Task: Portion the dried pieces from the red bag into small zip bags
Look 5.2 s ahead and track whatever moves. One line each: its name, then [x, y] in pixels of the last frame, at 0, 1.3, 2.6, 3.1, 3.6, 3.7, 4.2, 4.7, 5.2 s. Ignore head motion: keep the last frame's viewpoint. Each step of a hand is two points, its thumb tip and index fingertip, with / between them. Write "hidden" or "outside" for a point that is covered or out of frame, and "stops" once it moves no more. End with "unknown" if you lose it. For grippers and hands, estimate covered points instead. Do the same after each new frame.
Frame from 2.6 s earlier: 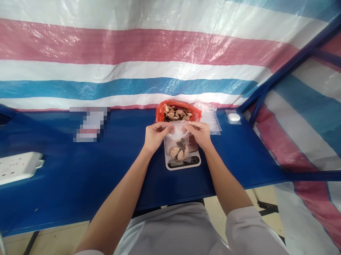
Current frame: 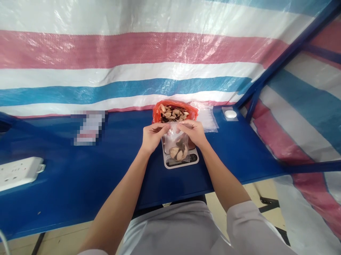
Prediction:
clear zip bag of dried pieces: [176, 144] [172, 144] [149, 135] [126, 127] [126, 123] [126, 123] [128, 120] [128, 118] [122, 124]
left hand: [171, 127]/[169, 127] [173, 126]/[171, 126] [142, 117]/[143, 120] [118, 118]/[113, 110] [133, 135]/[134, 128] [133, 135]/[133, 128] [129, 133]/[132, 126] [126, 130]/[129, 125] [142, 130]/[144, 124]
right hand: [178, 125]/[177, 128] [177, 126]/[176, 126] [158, 118]/[157, 118] [132, 108]/[135, 113] [132, 111]/[131, 112] [132, 117]/[130, 118] [132, 130]/[130, 125] [130, 128]/[129, 122] [158, 129]/[151, 123]

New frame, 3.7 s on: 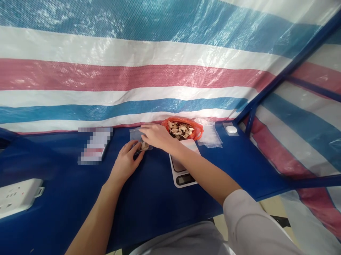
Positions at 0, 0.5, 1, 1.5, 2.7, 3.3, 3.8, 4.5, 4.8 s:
small clear zip bag: hidden hidden hidden hidden hidden hidden [210, 132] [216, 137] [199, 144]
left hand: [143, 151]/[143, 144] [138, 149]/[141, 142] [136, 146]/[138, 141] [153, 146]/[154, 140] [159, 146]/[157, 138] [159, 146]/[157, 139] [158, 146]/[157, 139] [175, 139]/[173, 133] [186, 139]/[183, 136]
right hand: [142, 134]/[140, 134] [141, 146]/[139, 141] [140, 144]/[138, 137] [169, 146]/[163, 140] [203, 145]/[202, 137] [205, 142]/[201, 139] [211, 139]/[206, 137] [214, 131]/[207, 131] [206, 133]/[200, 135]

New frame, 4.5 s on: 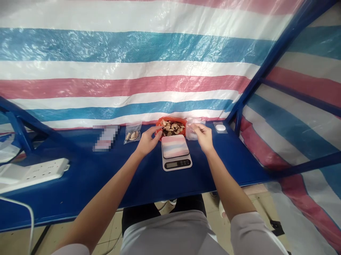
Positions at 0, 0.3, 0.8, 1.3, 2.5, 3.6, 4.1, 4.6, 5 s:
small clear zip bag: [194, 130] [179, 135] [173, 136] [165, 137] [162, 140] [162, 142] [161, 142] [164, 141] [164, 141]
left hand: [162, 132]/[163, 128] [170, 132]/[170, 131] [166, 134]/[164, 131] [156, 126]/[153, 124] [158, 138]/[156, 137] [168, 132]/[165, 136] [169, 134]/[166, 137] [161, 136]/[158, 139] [168, 140]/[164, 125]
right hand: [191, 125]/[188, 126] [183, 125]/[180, 128] [181, 126]/[179, 128] [171, 127]/[166, 131] [170, 131]/[170, 131] [168, 134]/[166, 135] [170, 135]/[169, 140] [175, 133]/[174, 136] [172, 133]/[171, 137]

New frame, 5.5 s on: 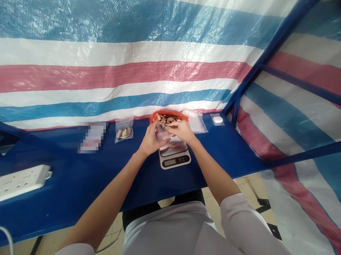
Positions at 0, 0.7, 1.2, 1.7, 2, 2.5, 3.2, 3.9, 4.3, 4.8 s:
small clear zip bag: [162, 134] [162, 133] [162, 135] [161, 134] [161, 133] [162, 131] [161, 131] [165, 129] [165, 127] [158, 129]
left hand: [170, 141]/[159, 119] [166, 136]/[162, 121] [167, 138]/[164, 122] [167, 138]/[161, 124] [171, 138]/[162, 120] [171, 136]/[164, 121] [170, 133]/[165, 118] [174, 134]/[166, 115] [172, 131]/[166, 116] [166, 127]/[161, 116]
right hand: [166, 128]/[165, 131] [169, 126]/[169, 130] [160, 134]/[163, 138] [162, 129]/[160, 131] [161, 130]/[160, 133] [165, 125]/[164, 127] [167, 125]/[168, 130] [169, 122]/[171, 128] [169, 123]/[173, 127] [174, 118]/[172, 120]

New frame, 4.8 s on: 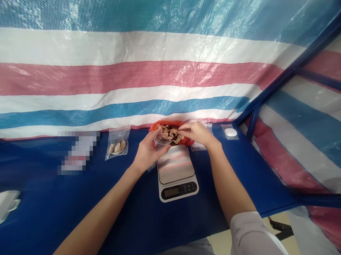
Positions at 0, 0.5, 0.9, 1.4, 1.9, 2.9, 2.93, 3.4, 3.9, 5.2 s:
small clear zip bag: [159, 147] [150, 149] [146, 148] [143, 146] [142, 147] [151, 150] [151, 150] [155, 152] [155, 153] [162, 146]
handful of dried pieces: hidden hidden hidden hidden [164, 132] [166, 128] [166, 128] [160, 140] [158, 142] hidden
left hand: [170, 145]/[163, 129] [162, 143]/[156, 127] [157, 140]/[151, 127] [153, 137]/[148, 126] [153, 137]/[148, 126] [163, 146]/[158, 128] [164, 146]/[158, 129] [168, 149]/[165, 131] [169, 150]/[167, 135] [171, 152]/[160, 127]
right hand: [180, 132]/[177, 133] [174, 131]/[171, 132] [161, 128]/[163, 131] [160, 126]/[162, 128] [162, 126]/[164, 128] [169, 127]/[167, 123] [169, 128]/[166, 123] [164, 139]/[162, 143] [163, 143]/[156, 143] [165, 138]/[166, 143]

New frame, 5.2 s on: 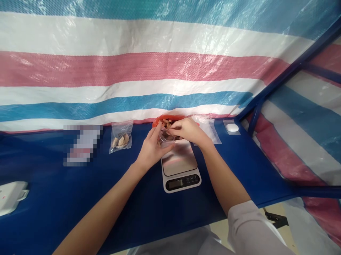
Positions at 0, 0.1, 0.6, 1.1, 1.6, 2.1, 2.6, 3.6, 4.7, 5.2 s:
small clear zip bag: [166, 140] [164, 140] [153, 142] [151, 142] [151, 142] [151, 143] [151, 142] [153, 144] [159, 147] [159, 147]
handful of dried pieces: hidden hidden [154, 152] [150, 153] [150, 153] [150, 153] [150, 153] [151, 154] [155, 159] [157, 159]
handful of dried pieces: hidden hidden hidden hidden hidden hidden [170, 135] [174, 130] [165, 135] [163, 137]
left hand: [174, 145]/[163, 121] [172, 143]/[163, 121] [163, 136]/[156, 120] [161, 137]/[157, 121] [160, 137]/[155, 121] [161, 136]/[156, 121] [160, 137]/[156, 121] [163, 138]/[160, 123] [170, 145]/[165, 125] [172, 145]/[163, 123]
right hand: [169, 131]/[170, 137] [168, 131]/[167, 136] [175, 129]/[172, 130] [169, 133]/[170, 135] [168, 138]/[167, 137] [169, 137]/[167, 139] [169, 134]/[167, 136] [175, 126]/[172, 125] [169, 131]/[163, 134] [168, 132]/[162, 136]

